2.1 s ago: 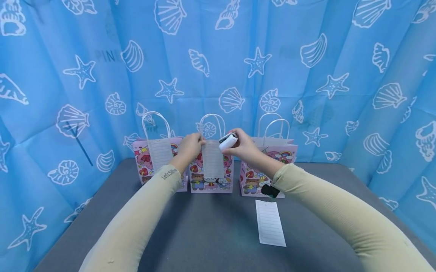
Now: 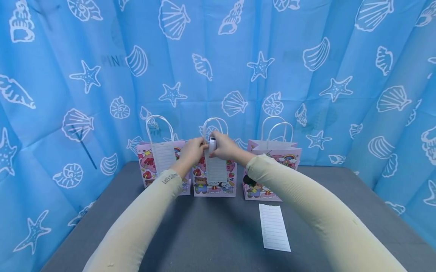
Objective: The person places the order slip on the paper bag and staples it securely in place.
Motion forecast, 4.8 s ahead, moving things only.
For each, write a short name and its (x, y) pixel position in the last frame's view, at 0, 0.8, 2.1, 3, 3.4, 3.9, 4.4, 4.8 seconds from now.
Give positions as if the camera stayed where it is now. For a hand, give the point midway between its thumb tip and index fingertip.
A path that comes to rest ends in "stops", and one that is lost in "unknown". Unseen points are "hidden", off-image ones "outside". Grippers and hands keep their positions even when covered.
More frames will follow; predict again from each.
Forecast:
small white stapler: (213, 144) (213, 144) (256, 126) (302, 147) (311, 154) (322, 161) (328, 172) (327, 183)
left hand: (212, 147) (212, 146) (207, 139) (196, 153) (193, 161) (191, 171) (192, 180) (193, 186)
right hand: (213, 147) (213, 149) (256, 126) (300, 142) (308, 150) (319, 159) (326, 169) (327, 180)

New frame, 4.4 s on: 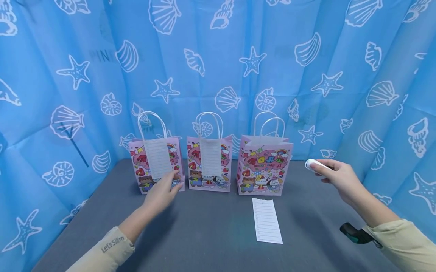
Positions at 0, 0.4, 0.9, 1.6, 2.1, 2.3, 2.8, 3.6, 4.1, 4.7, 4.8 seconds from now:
small white stapler: (317, 167) (317, 177) (312, 190) (310, 199) (303, 202) stops
left hand: (185, 177) (186, 182) (192, 186) (202, 196) (209, 198) (210, 199) (215, 200) (218, 202) (222, 204) (236, 208) (238, 209)
right hand: (316, 164) (317, 174) (316, 184) (315, 193) (308, 198) (306, 200) (305, 199) (307, 193) (299, 190) (281, 207) (279, 208)

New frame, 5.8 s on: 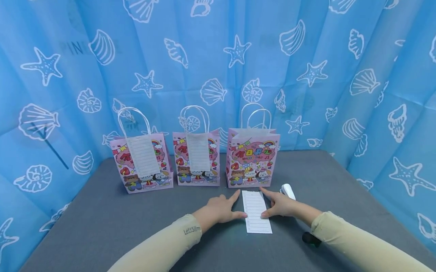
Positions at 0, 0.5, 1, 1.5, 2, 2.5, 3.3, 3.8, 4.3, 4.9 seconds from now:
white lined order slip: (256, 212) (256, 211) (256, 212) (254, 214) (256, 201) (259, 191) (261, 173) (261, 165) (258, 161) (256, 158)
left hand: (248, 204) (250, 206) (253, 200) (254, 203) (251, 197) (254, 188) (250, 156) (250, 134) (250, 129) (253, 134)
right hand: (264, 202) (263, 204) (261, 206) (262, 200) (268, 189) (272, 180) (276, 161) (275, 153) (274, 150) (274, 144)

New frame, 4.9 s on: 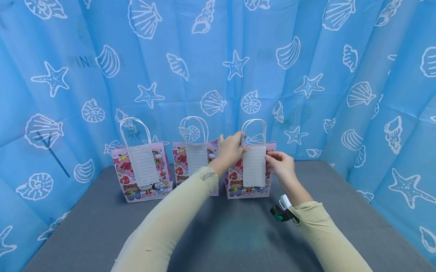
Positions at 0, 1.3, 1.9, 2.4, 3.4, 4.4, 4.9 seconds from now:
small white stapler: (285, 203) (285, 203) (286, 204) (285, 204) (285, 190) (288, 170) (289, 172)
right hand: (272, 153) (288, 161) (293, 200) (291, 203) (287, 191) (292, 165) (295, 161)

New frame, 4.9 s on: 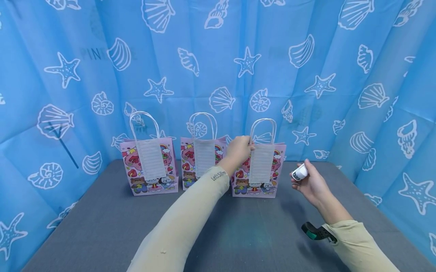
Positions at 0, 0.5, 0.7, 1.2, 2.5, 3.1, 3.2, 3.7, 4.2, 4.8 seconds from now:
small white stapler: (300, 173) (296, 175) (296, 170) (294, 155) (262, 146) (263, 145) (263, 145) (265, 146) (291, 137) (300, 145)
left hand: (258, 146) (258, 147) (258, 147) (258, 147) (258, 148) (259, 149) (259, 149) (261, 149) (260, 142) (250, 142)
right hand: (304, 161) (298, 163) (297, 161) (292, 152) (263, 148) (263, 147) (263, 147) (265, 146) (292, 133) (299, 141)

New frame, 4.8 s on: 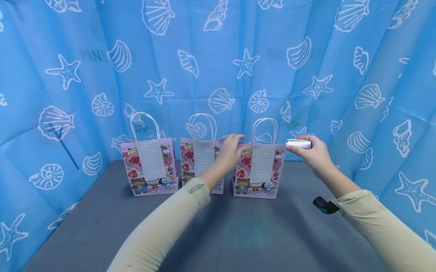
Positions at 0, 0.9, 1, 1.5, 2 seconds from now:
small white stapler: (298, 144) (301, 163) (300, 165) (298, 179) (293, 191)
left hand: (250, 142) (220, 153) (217, 155) (205, 160) (198, 164)
right hand: (297, 141) (303, 157) (302, 159) (302, 172) (297, 184)

